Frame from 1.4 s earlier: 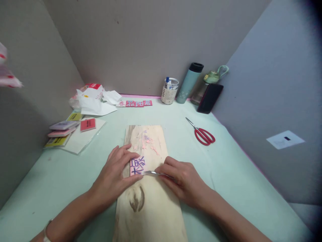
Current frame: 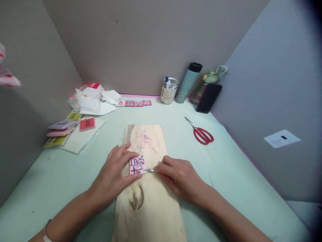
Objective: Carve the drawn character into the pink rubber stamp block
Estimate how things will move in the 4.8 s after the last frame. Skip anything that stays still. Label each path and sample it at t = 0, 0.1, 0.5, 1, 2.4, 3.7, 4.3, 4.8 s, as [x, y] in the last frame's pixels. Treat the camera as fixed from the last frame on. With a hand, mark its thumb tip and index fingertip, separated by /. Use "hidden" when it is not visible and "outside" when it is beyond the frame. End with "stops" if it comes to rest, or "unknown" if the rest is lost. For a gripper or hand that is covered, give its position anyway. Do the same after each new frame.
silver craft knife: [155, 171] [155, 171] [155, 171] [155, 169] hidden [175, 169] [182, 175] [173, 184]
left hand: [137, 170]/[139, 158] [137, 170]/[139, 158] [137, 169]/[139, 157] [137, 170]/[139, 158] [138, 170]/[139, 157] [132, 177]/[147, 156] [142, 174]/[142, 161] [135, 175]/[142, 161]
right hand: [162, 171]/[159, 177] [161, 171]/[160, 177] [162, 170]/[160, 176] [163, 168]/[160, 175] [157, 173]/[144, 166] [164, 162]/[165, 150] [159, 170]/[161, 176] [151, 176]/[153, 182]

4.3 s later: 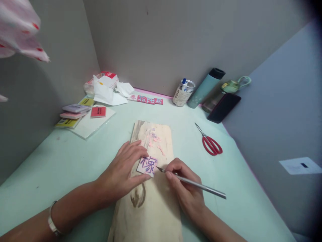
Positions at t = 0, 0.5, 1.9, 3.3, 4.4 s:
silver craft knife: [191, 182] [181, 189] [177, 190] [177, 192] [185, 189]
left hand: [147, 172]/[149, 159] [139, 171]/[149, 159] [139, 169]/[148, 159] [139, 170]/[148, 159] [144, 174]/[146, 160]
right hand: [167, 172]/[168, 179] [157, 176]/[158, 183] [156, 176]/[158, 185] [157, 177]/[159, 186] [160, 173]/[163, 179]

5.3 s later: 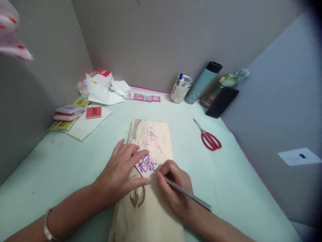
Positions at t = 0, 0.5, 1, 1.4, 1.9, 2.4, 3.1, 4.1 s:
silver craft knife: [183, 190] [182, 192] [184, 190] [182, 189] [181, 192] [181, 194] [189, 186] [175, 185]
left hand: [146, 176]/[148, 154] [146, 176]/[148, 154] [147, 177]/[148, 154] [147, 177]/[148, 155] [146, 177]/[148, 155] [147, 177]/[148, 155] [145, 171]/[147, 150] [147, 168]/[145, 171]
right hand: [159, 172]/[163, 182] [159, 173]/[164, 183] [160, 172]/[164, 182] [159, 172]/[162, 181] [159, 173]/[162, 182] [159, 174]/[162, 183] [167, 165]/[165, 167] [154, 172]/[168, 174]

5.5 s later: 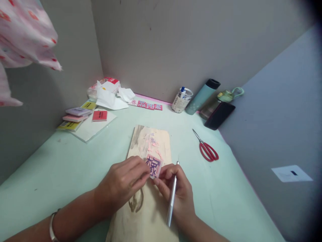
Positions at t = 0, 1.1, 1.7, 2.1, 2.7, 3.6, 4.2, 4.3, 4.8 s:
pink rubber stamp block with purple character: [153, 167] [156, 163] [158, 161] [159, 162] [155, 163] [151, 166] stops
silver craft knife: [173, 192] [180, 189] [182, 186] [182, 187] [181, 188] [177, 189] [173, 186] [174, 185] [171, 187]
left hand: [148, 172]/[151, 176] [145, 170]/[149, 176] [141, 172]/[145, 177] [142, 168]/[147, 169] [145, 171]/[146, 148] [141, 173]/[146, 153] [145, 175]/[147, 154] [145, 176]/[147, 155] [142, 176]/[146, 155]
right hand: [156, 177]/[166, 182] [160, 173]/[172, 176] [163, 171]/[174, 175] [163, 172]/[174, 176] [162, 173]/[172, 176] [158, 186]/[168, 177] [157, 183]/[167, 176] [157, 181]/[167, 176] [160, 176]/[165, 175]

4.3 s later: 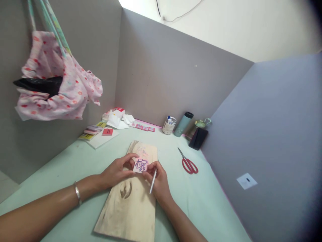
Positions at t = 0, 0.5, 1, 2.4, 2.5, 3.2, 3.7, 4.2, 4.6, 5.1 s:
silver craft knife: [154, 177] [152, 178] [153, 179] [155, 174] [159, 171] [158, 176] [157, 168] [160, 171] [157, 174] [149, 174]
right hand: [143, 173]/[150, 171] [146, 170]/[149, 171] [146, 173]/[148, 171] [150, 166]/[150, 165] [153, 162]/[153, 163] [156, 171]/[152, 164] [157, 163]/[157, 166] [160, 173]/[153, 159] [155, 176]/[152, 174] [154, 179]/[146, 173]

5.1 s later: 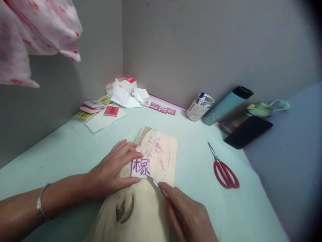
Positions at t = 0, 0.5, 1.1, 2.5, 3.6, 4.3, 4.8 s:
pink rubber stamp block with purple character: [141, 168] [140, 167] [140, 168] [139, 168] [140, 169] [142, 174] [142, 178]
silver craft knife: [162, 191] [158, 191] [157, 185] [155, 184] [160, 191] [176, 212] [176, 217]
left hand: [138, 176]/[144, 159] [138, 175]/[144, 158] [137, 175]/[143, 159] [138, 176]/[141, 161] [136, 177]/[141, 162] [138, 181]/[147, 165] [139, 185]/[148, 168]
right hand: [170, 202]/[157, 188] [168, 205]/[157, 184] [168, 205]/[158, 185] [164, 204]/[156, 184] [163, 198]/[155, 187] [163, 204]/[153, 194] [165, 197]/[164, 204]

